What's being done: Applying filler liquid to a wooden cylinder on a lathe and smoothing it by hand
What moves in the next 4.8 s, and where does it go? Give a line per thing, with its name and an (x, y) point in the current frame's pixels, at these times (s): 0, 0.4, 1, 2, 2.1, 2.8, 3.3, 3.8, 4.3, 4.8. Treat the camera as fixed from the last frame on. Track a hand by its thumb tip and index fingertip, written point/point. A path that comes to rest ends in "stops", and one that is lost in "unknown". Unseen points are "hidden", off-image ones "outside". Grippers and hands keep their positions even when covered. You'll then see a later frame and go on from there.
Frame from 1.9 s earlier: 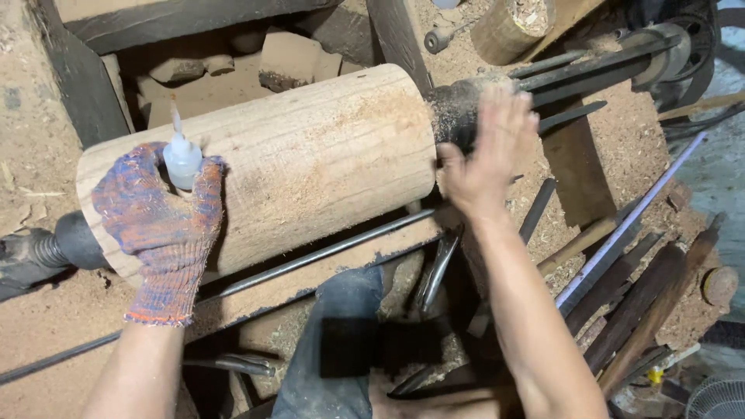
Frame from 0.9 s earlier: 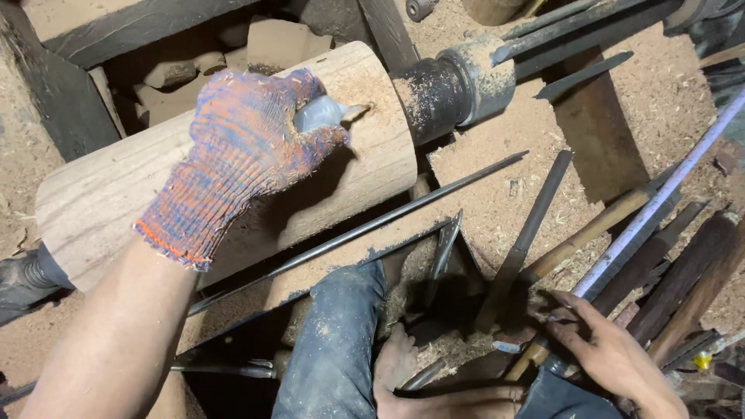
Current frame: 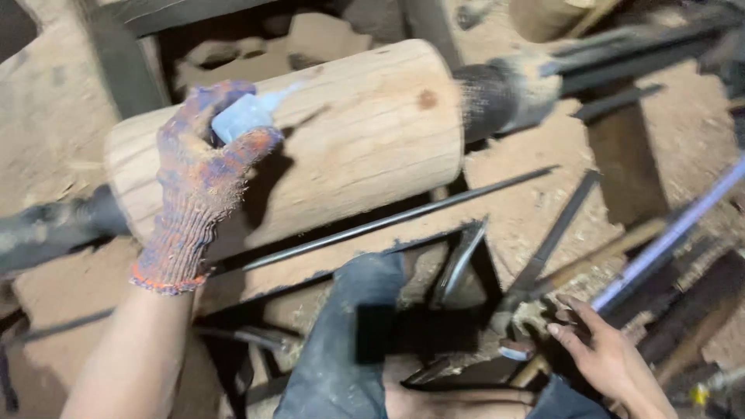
small translucent glue bottle: (244, 118) (96, 226) (87, 123) (149, 234) (142, 235) (142, 238) (188, 231) (141, 245) (145, 242) (131, 136)
left hand: (267, 132)/(256, 96) (100, 221)/(92, 203) (98, 122)/(83, 113) (175, 234)/(153, 218) (166, 233)/(145, 220) (167, 233)/(135, 218) (210, 235)/(188, 214) (166, 244)/(136, 223) (172, 238)/(140, 221) (161, 134)/(91, 128)
right hand: (554, 328)/(564, 301) (337, 230)/(351, 183) (216, 197)/(242, 125) (453, 260)/(469, 238) (440, 261)/(454, 241) (437, 264)/(450, 245) (427, 267)/(441, 245) (421, 268)/(433, 247) (368, 280)/(381, 255) (298, 264)/(322, 256)

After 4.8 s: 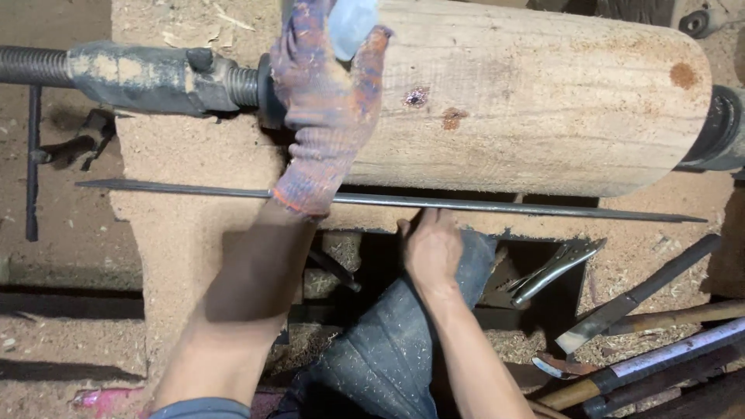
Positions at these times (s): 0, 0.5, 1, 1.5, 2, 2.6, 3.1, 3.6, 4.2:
small translucent glue bottle: (352, 23) (352, 28) (350, 28) (350, 28) (347, 29) (340, 27) (335, 22) (344, 26) (427, 122)
left hand: (385, 34)/outside (380, 42)/outside (380, 41)/outside (377, 39)/outside (376, 42)/outside (370, 32)/outside (368, 30)/outside (378, 34)/outside (452, 139)/(430, 93)
right hand: (401, 219)/(427, 220) (413, 173)/(414, 172) (351, 181)/(384, 114) (401, 143)/(445, 57) (399, 172)/(440, 107) (433, 145)/(501, 64) (412, 153)/(487, 75) (409, 159)/(476, 78) (443, 204)/(463, 137)

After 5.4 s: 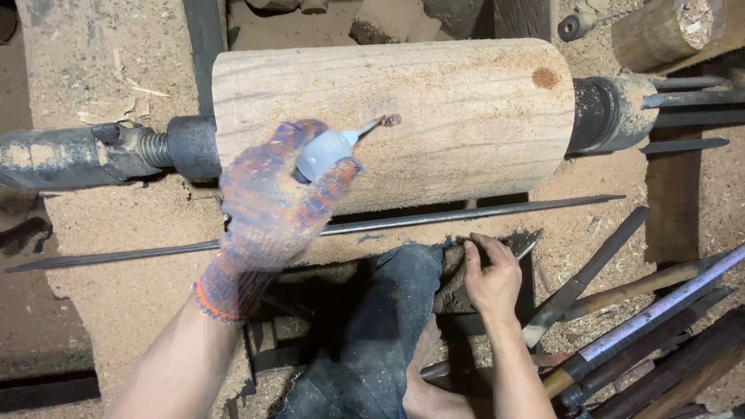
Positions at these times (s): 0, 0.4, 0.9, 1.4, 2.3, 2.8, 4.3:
small translucent glue bottle: (325, 154) (238, 88) (257, 85) (259, 87) (260, 84) (262, 86) (264, 91)
left hand: (351, 162)/(327, 135) (268, 97)/(224, 63) (289, 89)/(215, 67) (286, 91)/(227, 66) (292, 88)/(227, 64) stops
right hand: (466, 246)/(472, 236) (427, 248)/(439, 237) (324, 245)/(344, 248) (385, 138)/(407, 105) (361, 134)/(398, 75) (389, 123)/(441, 66) (372, 168)/(418, 94)

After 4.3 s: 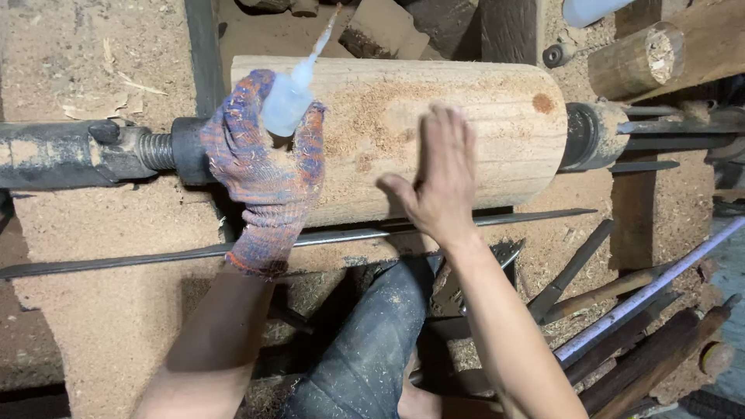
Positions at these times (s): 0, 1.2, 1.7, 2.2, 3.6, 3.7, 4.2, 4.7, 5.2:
small translucent glue bottle: (286, 102) (285, 104) (286, 104) (287, 105) (283, 102) (284, 106) (310, 143) (341, 165) (353, 176)
left hand: (316, 104)/(257, 78) (315, 107)/(252, 82) (315, 105)/(260, 80) (315, 105)/(263, 81) (310, 106)/(257, 76) (312, 111)/(254, 83) (334, 161)/(305, 118) (358, 181)/(335, 142) (373, 192)/(346, 156)
right hand: (385, 182)/(428, 113) (392, 192)/(432, 131) (382, 207)/(412, 153) (375, 195)/(403, 137) (401, 201)/(417, 169) (437, 196)/(443, 185) (339, 285)/(341, 255) (326, 260)/(332, 231) (459, 326)/(460, 310)

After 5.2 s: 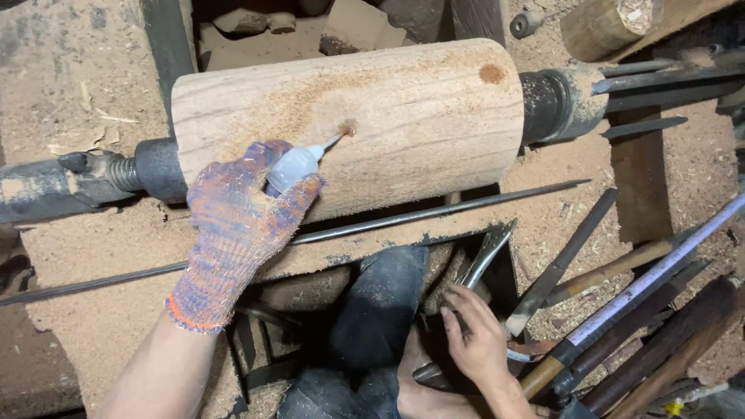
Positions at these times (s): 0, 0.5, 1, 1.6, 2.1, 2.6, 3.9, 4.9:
small translucent glue bottle: (294, 169) (226, 141) (204, 117) (215, 116) (207, 118) (204, 112) (118, 118) (137, 228)
left hand: (316, 181)/(287, 151) (248, 157)/(213, 119) (233, 121)/(173, 101) (238, 119)/(184, 97) (228, 121)/(175, 99) (227, 111)/(173, 88) (136, 110)/(106, 112) (162, 224)/(111, 221)
right hand: (444, 312)/(445, 296) (458, 282)/(467, 265) (376, 234)/(419, 218) (379, 215)/(382, 208) (395, 118)/(392, 92) (286, 234)/(283, 182) (259, 142)/(296, 86) (232, 272)/(216, 212)

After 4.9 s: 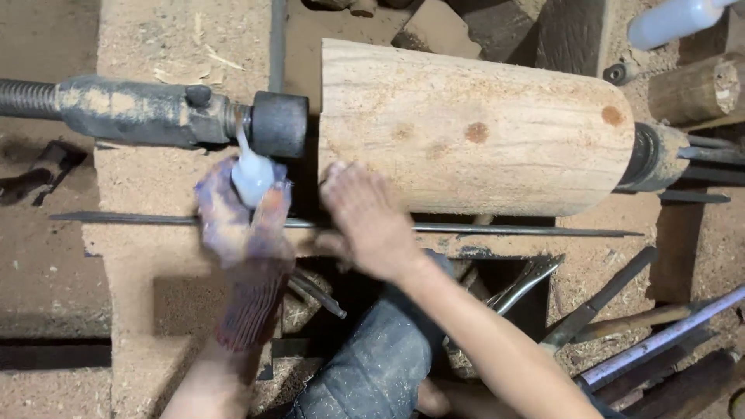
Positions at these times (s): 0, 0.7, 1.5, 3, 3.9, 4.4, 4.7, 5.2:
small translucent glue bottle: (253, 177) (289, 206) (283, 212) (285, 169) (320, 165) (370, 132) (377, 76) hidden
large wooden cylinder: (471, 132) (471, 132) (471, 132) (466, 130) (462, 136) (449, 133) (481, 136) (477, 138)
left hand: (278, 178)/(229, 163) (316, 228)/(284, 192) (305, 229)/(286, 208) (304, 182)/(278, 148) (346, 178)/(311, 157) (396, 152)/(357, 112) (399, 90)/(362, 55) (302, 81)/(387, 62)
right hand: (309, 241)/(319, 179) (337, 222)/(356, 150) (495, 155)/(555, 100) (529, 73)/(523, 86) (608, 133)/(617, 112) (608, 67)/(606, 77) (674, 154)/(681, 143) (362, 258)/(382, 232)

